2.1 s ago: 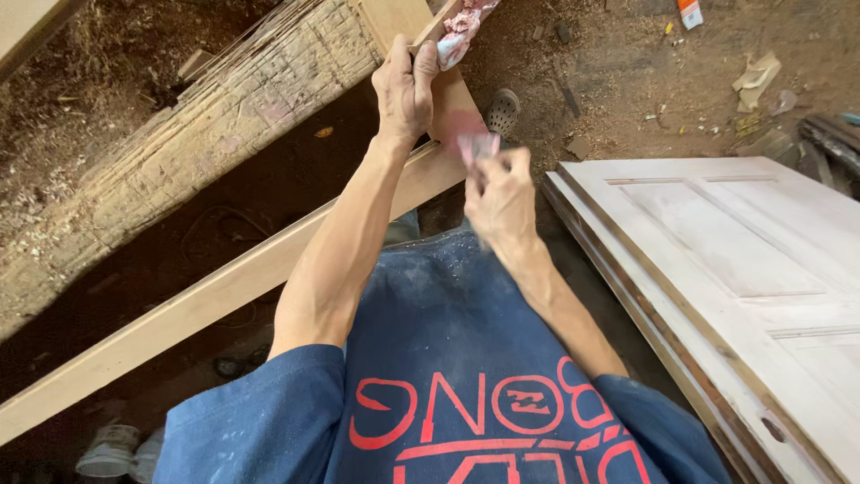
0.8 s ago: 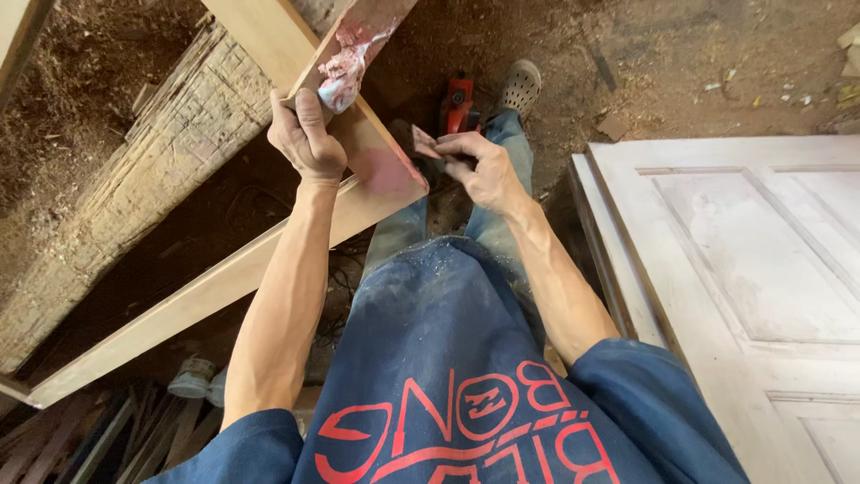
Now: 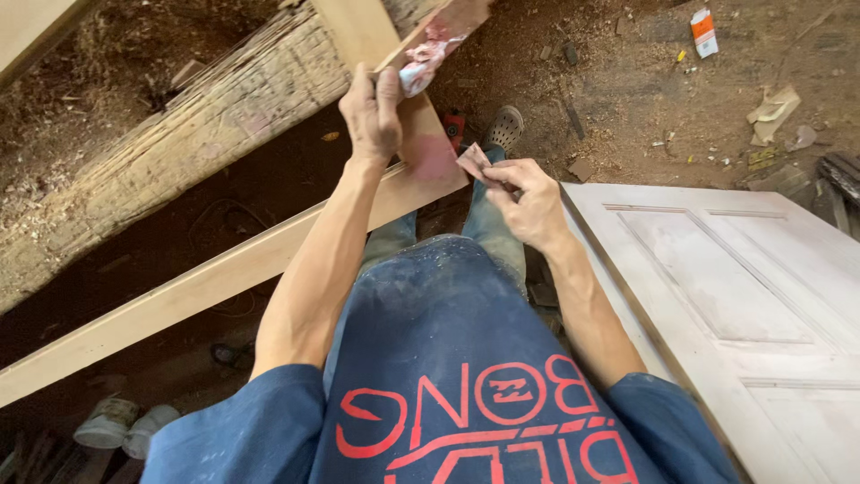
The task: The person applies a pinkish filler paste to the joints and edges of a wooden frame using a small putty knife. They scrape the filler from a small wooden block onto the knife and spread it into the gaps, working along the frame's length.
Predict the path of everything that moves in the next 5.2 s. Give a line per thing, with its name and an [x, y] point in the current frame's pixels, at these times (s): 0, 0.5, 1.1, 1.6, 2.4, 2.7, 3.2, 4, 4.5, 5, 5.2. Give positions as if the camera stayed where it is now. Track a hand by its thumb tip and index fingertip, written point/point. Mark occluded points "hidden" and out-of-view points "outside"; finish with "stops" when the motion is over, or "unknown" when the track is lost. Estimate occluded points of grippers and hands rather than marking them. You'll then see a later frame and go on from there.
small putty knife: [478, 165] [448, 188] [426, 194] [464, 135] [473, 154] [457, 150] [473, 168] [444, 182] [454, 193] [457, 186] [438, 174]
small wooden block with pink filler: [431, 44] [438, 46] [431, 48] [432, 41] [410, 45] [418, 38] [420, 42] [393, 32] [400, 42] [430, 58] [430, 58]
left hand: [384, 67]/[384, 86] [400, 66]/[394, 79] [394, 67]/[390, 82] [395, 61]/[389, 76] [359, 66]/[358, 86] [367, 59]/[366, 80] [376, 64]/[374, 79] [331, 56]/[333, 66] [344, 63]/[344, 76] [389, 76]/[388, 91] [390, 76]/[387, 91]
right hand: [492, 197]/[490, 176] [443, 209]/[447, 194] [422, 210]/[428, 193] [477, 153]/[470, 131] [488, 167]/[479, 153] [473, 167]/[463, 149] [482, 188]/[479, 170] [453, 203]/[449, 186] [467, 210]/[463, 191] [467, 214]/[464, 196] [439, 203]/[440, 184]

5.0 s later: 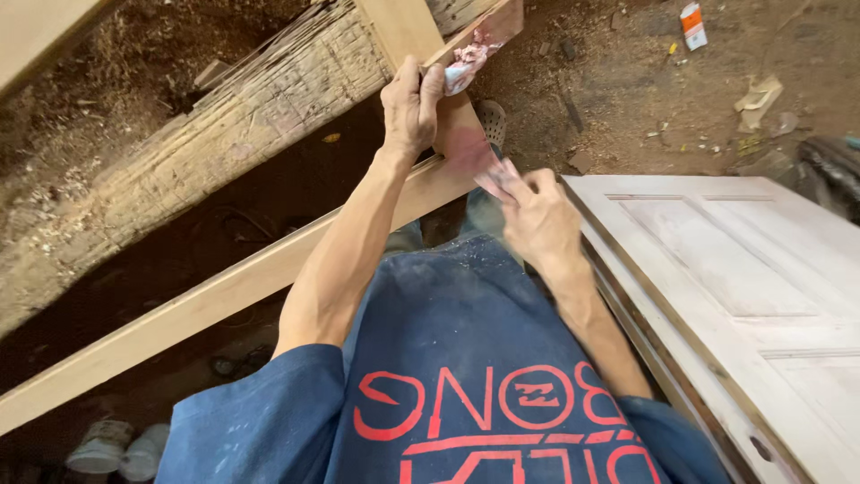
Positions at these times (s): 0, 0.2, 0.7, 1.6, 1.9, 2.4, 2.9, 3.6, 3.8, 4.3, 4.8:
small putty knife: [497, 175] [479, 163] [474, 173] [541, 140] [496, 121] [527, 173] [553, 173] [620, 31] [627, 30] [591, 44] [418, 135]
small wooden block with pink filler: [474, 47] [467, 49] [451, 53] [483, 42] [503, 39] [511, 41] [515, 44] outside outside [546, 19] [546, 19]
left hand: [434, 65]/[427, 82] [436, 65]/[428, 81] [429, 64]/[419, 79] [448, 61]/[440, 77] [438, 56]/[435, 68] [426, 63]/[422, 83] [444, 66]/[457, 61] [576, 5]/[589, 10] [558, 21]/[575, 27] [518, 70]/[546, 68] [429, 253]/[432, 284]
right hand: [509, 202]/[504, 184] [481, 192]/[482, 173] [471, 197]/[473, 179] [550, 167]/[546, 139] [519, 146]/[502, 115] [562, 196]/[537, 173] [579, 190]/[554, 171] [628, 62]/[625, 36] [634, 55]/[628, 33] [598, 75]/[592, 59] [431, 165]/[428, 140]

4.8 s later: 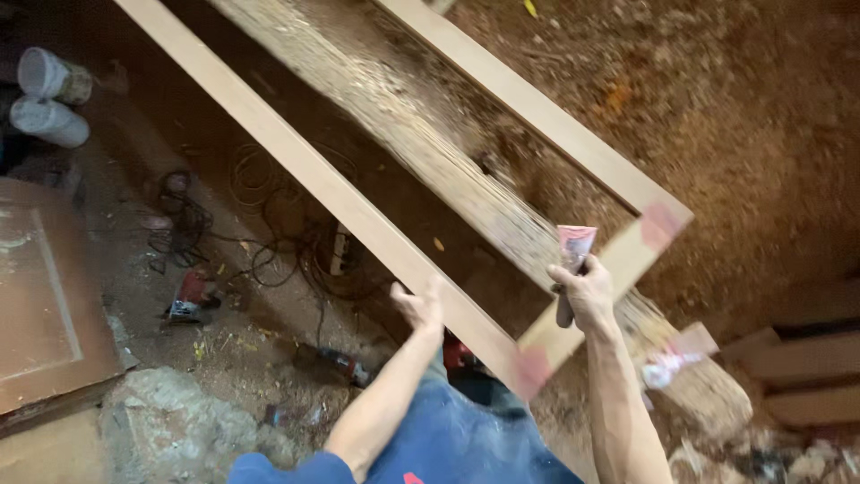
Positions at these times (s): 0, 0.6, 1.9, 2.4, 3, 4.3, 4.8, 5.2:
small putty knife: [572, 257] [551, 233] [274, 194] [263, 146] [239, 115] [205, 111] [206, 111] [202, 89]
left hand: [437, 276]/[392, 283] [464, 270]/[411, 274] [244, 258]/[257, 261] [209, 188]/[211, 178] [202, 76]/[238, 52] [203, 73]/[228, 53] [206, 59]/[220, 44] [204, 60]/[219, 44]
right hand: [552, 270]/[565, 264] [530, 245]/[539, 240] [265, 204]/[270, 202] [250, 155]/[260, 152] [229, 133]/[240, 115] [191, 107]/[212, 108] [194, 112]/[212, 109] [186, 94]/[202, 89]

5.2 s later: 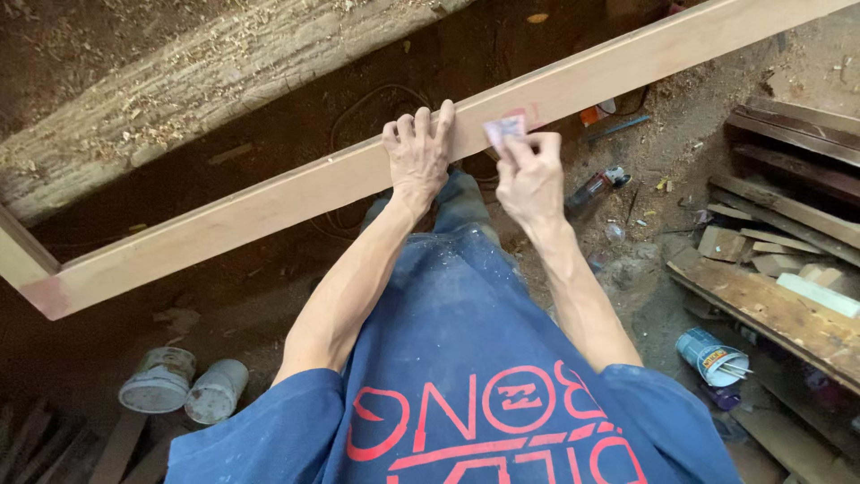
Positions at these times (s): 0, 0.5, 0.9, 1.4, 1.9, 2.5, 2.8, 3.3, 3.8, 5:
small putty knife: [508, 137] [509, 137] [520, 149] [516, 130] [521, 131] [507, 152] [520, 132] [523, 160] [516, 154] [512, 134]
left hand: [432, 143]/[448, 99] [431, 150]/[448, 100] [429, 150]/[450, 95] [431, 167]/[448, 100] [428, 169]/[448, 103] [435, 160]/[456, 104] [433, 164]/[453, 104] [423, 165]/[443, 105] [425, 162]/[446, 105] [428, 172]/[442, 107]
right hand: [507, 159]/[507, 138] [506, 161]/[507, 142] [516, 168]/[517, 149] [510, 155]/[515, 135] [504, 154]/[507, 144] [505, 179]/[505, 160] [545, 162]/[522, 139] [515, 181]/[523, 160] [505, 169]/[513, 156] [530, 151]/[511, 134]

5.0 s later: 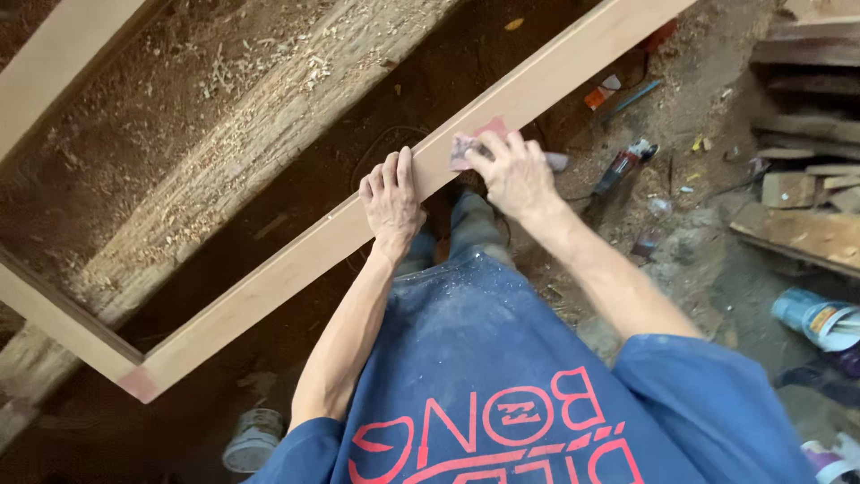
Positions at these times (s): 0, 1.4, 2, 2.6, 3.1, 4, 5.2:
small putty knife: [473, 153] [477, 187] [497, 166] [483, 179] [522, 146] [478, 161] [518, 135]
right hand: [494, 165]/[472, 153] [471, 204]/[472, 189] [490, 188]/[504, 162] [490, 187]/[484, 188] [519, 172]/[521, 149] [486, 191]/[476, 172] [511, 163]/[519, 141]

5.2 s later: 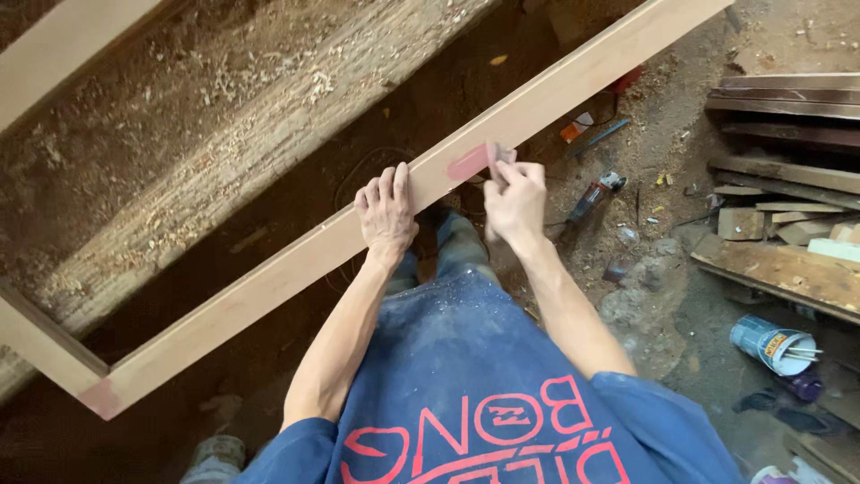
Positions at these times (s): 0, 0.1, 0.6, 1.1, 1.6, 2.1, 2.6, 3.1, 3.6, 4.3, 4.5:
small putty knife: [500, 160] [489, 160] [469, 200] [451, 123] [415, 101] [428, 114] [487, 179] [485, 178] [469, 194] [500, 169] [519, 166]
left hand: [404, 220]/[402, 164] [406, 219]/[404, 163] [412, 220]/[402, 163] [405, 205]/[384, 159] [412, 196]/[373, 151] [427, 200]/[408, 168] [407, 175]/[400, 186] stops
right hand: [493, 185]/[500, 166] [480, 189]/[477, 176] [470, 217]/[467, 205] [455, 134]/[451, 121] [421, 114]/[414, 96] [432, 123]/[429, 112] [495, 202]/[497, 180] [482, 201]/[490, 180] [469, 219]/[470, 200] [529, 181]/[506, 168] [542, 183]/[524, 168]

